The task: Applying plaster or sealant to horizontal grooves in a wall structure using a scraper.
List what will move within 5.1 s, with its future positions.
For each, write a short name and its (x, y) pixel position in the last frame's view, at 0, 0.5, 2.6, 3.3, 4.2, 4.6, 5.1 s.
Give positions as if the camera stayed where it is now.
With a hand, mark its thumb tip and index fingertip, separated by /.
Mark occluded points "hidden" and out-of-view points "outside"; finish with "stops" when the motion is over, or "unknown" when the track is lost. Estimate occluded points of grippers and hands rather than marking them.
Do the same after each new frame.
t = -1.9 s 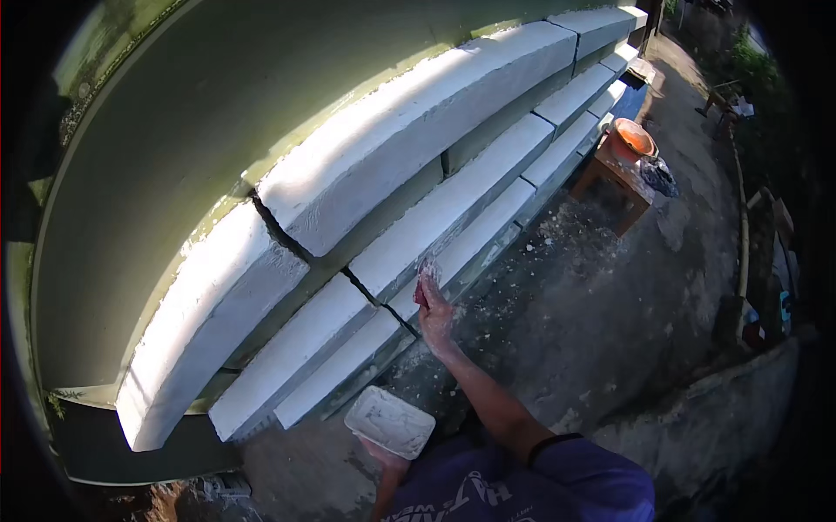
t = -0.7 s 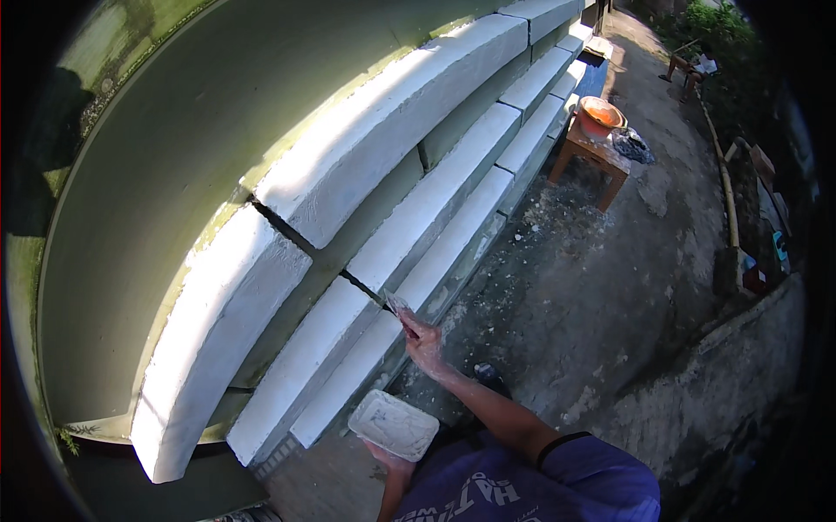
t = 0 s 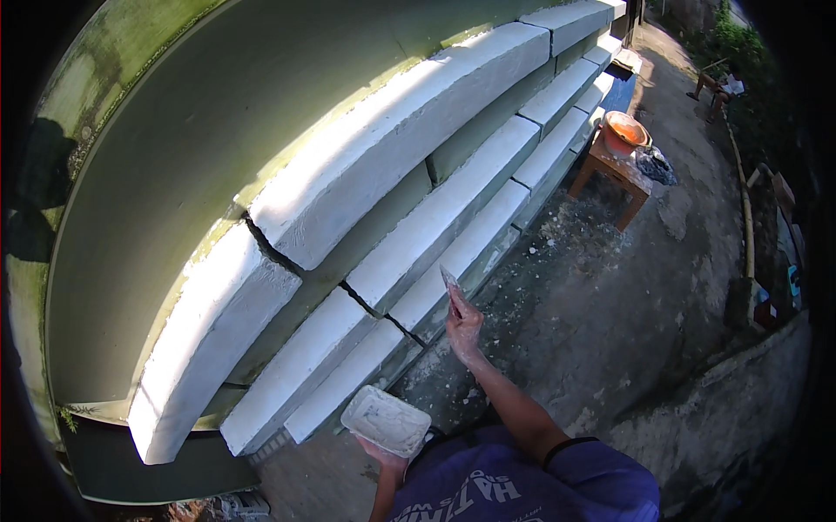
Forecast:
red plastic scraper: (451, 287) (432, 306) (418, 286) (452, 261) (406, 347) (405, 389) (398, 418)
rectangular plastic tub of plaster: (385, 422) (391, 418) (395, 423) (395, 420) (396, 417) (407, 402) (410, 419)
right hand: (451, 309)/(450, 288) (438, 327)/(432, 305) (422, 306)/(421, 282) (449, 280)/(452, 262) (412, 357)/(406, 345) (413, 397)/(408, 374) (402, 422)/(391, 402)

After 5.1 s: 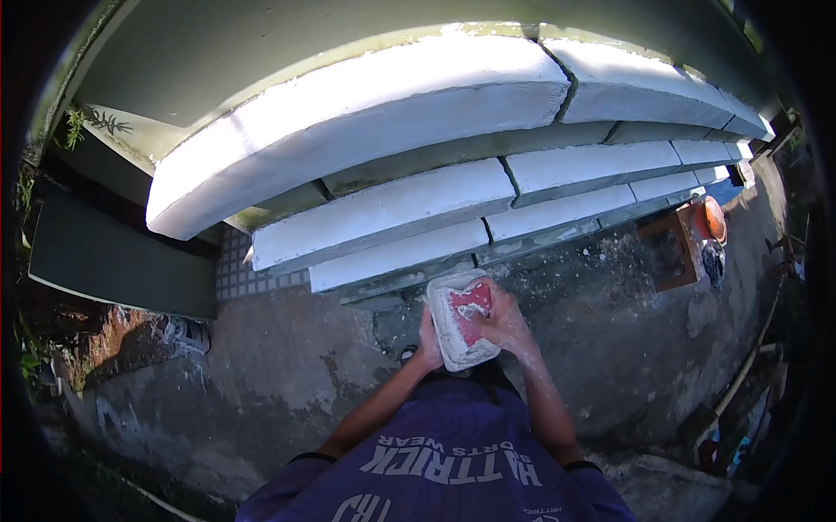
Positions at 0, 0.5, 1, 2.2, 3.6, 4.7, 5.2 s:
red plastic scraper: (469, 311) (487, 331) (514, 316) (621, 236) (624, 158) (631, 158) (640, 166)
rectangular plastic tub of plaster: (464, 320) (457, 331) (498, 316) (497, 297) (564, 335) hidden (549, 339)
left hand: (422, 300)/(461, 295) (419, 306)/(461, 303) (460, 299)/(492, 294) (460, 291)/(485, 273) (541, 358)/(544, 321) unknown
right hand: (472, 315)/(472, 291) (493, 331)/(499, 309) (517, 322)/(518, 303) (625, 248)/(626, 236) (625, 176)/(617, 160) (633, 180)/(622, 164) (649, 179)/(637, 168)

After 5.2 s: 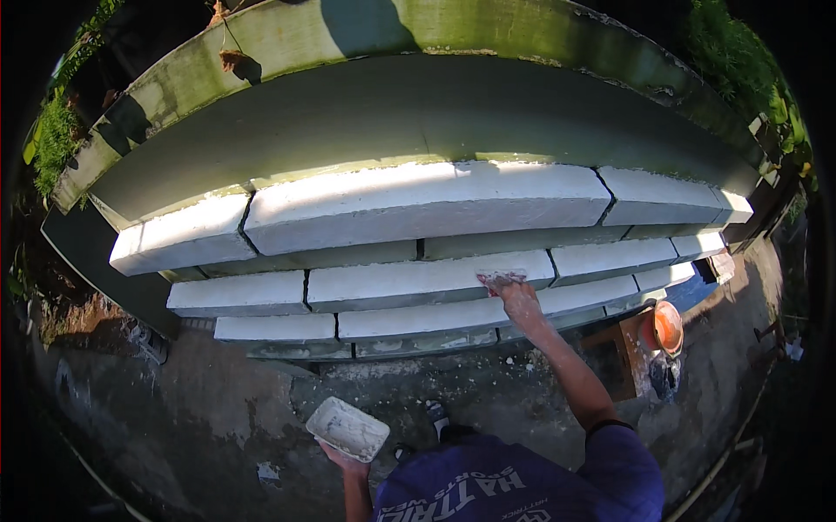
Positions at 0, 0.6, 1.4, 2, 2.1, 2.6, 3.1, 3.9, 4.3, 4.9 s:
red plastic scraper: (500, 279) (497, 265) (464, 276) (396, 319) (419, 289) (442, 278) (427, 300) (404, 293) (482, 271) (475, 291)
right hand: (510, 294)/(497, 282) (499, 285)/(483, 275) (452, 295)/(446, 280) (413, 323)/(400, 307) (421, 310)/(408, 293) (423, 299)/(419, 283) (424, 315)/(416, 298) (401, 308)/(395, 294) (483, 287)/(465, 273) (491, 294)/(474, 288)

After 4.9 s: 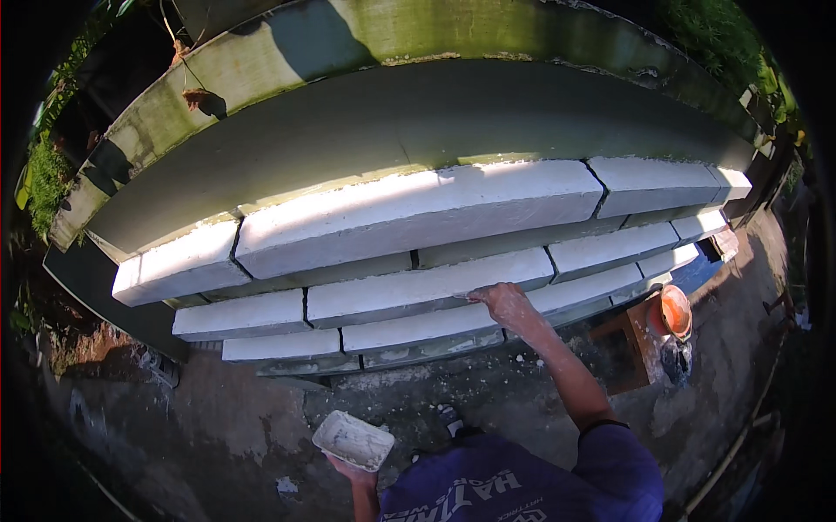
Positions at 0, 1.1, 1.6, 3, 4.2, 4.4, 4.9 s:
red plastic scraper: (475, 295) (461, 294) (466, 280) (468, 279) (396, 445) (400, 455) (422, 472)
rectangular plastic tub of plaster: (353, 441) (351, 442) (350, 444) (335, 461) (376, 447) (382, 447) (414, 457)
left hand: (320, 452)/(336, 425) (321, 453)/(336, 427) (317, 459)/(331, 432) (310, 473)/(317, 448) (335, 454)/(363, 424) (342, 454)/(370, 425) (372, 465)/(399, 435)
right hand: (492, 297)/(474, 292) (473, 296)/(457, 290) (450, 300)/(445, 288) (486, 287)/(469, 282) (403, 435)/(394, 424) (405, 446)/(398, 437) (429, 469)/(421, 456)

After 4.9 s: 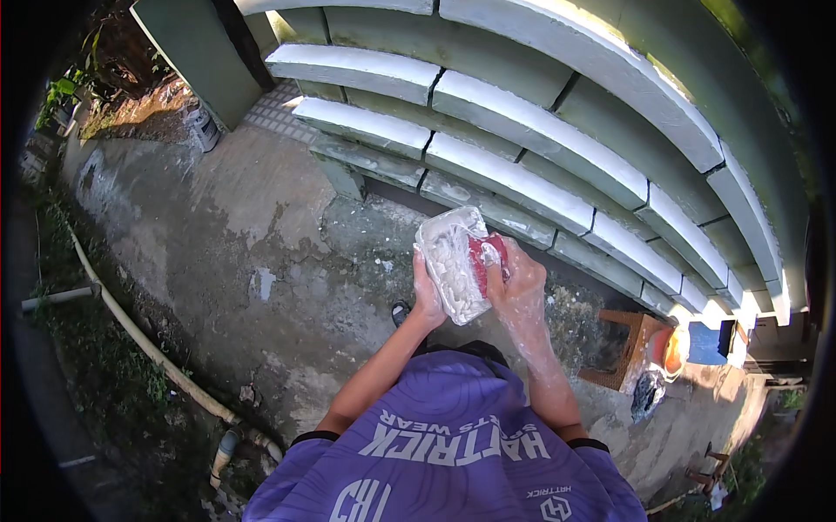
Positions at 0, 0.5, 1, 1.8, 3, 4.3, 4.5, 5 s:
red plastic scraper: (483, 262) (512, 366) (483, 398) (520, 393) (528, 304) (591, 208) (575, 191) (518, 161)
rectangular plastic tub of plaster: (456, 264) (489, 330) (479, 355) (481, 368) (448, 298) (428, 252) (425, 245) (395, 198)
left hand: (412, 247)/(454, 233) (446, 321)/(484, 302) (433, 345)/(479, 331) (446, 346)/(492, 339) (417, 269)/(456, 273) unknown
right hand: (494, 261)/(494, 243) (520, 367)/(521, 350) (485, 403)/(489, 387) (525, 394)/(533, 378) (539, 307)/(541, 291) (578, 205)/(595, 204) (557, 195)/(579, 188) (499, 172)/(518, 156)

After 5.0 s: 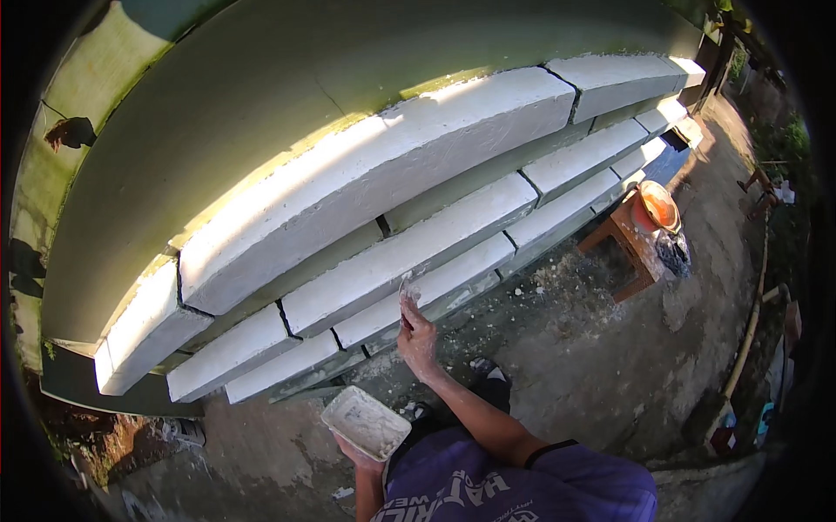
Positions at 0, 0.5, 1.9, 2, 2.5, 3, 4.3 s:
red plastic scraper: (408, 296) (462, 289) (500, 237) (481, 245) (412, 301) (438, 268) (458, 267)
right hand: (405, 321)/(403, 295) (464, 300)/(463, 281) (490, 245)/(499, 228) (469, 256)/(481, 238) (429, 313)/(419, 298) (455, 269)/(449, 260) (479, 279)/(471, 266)

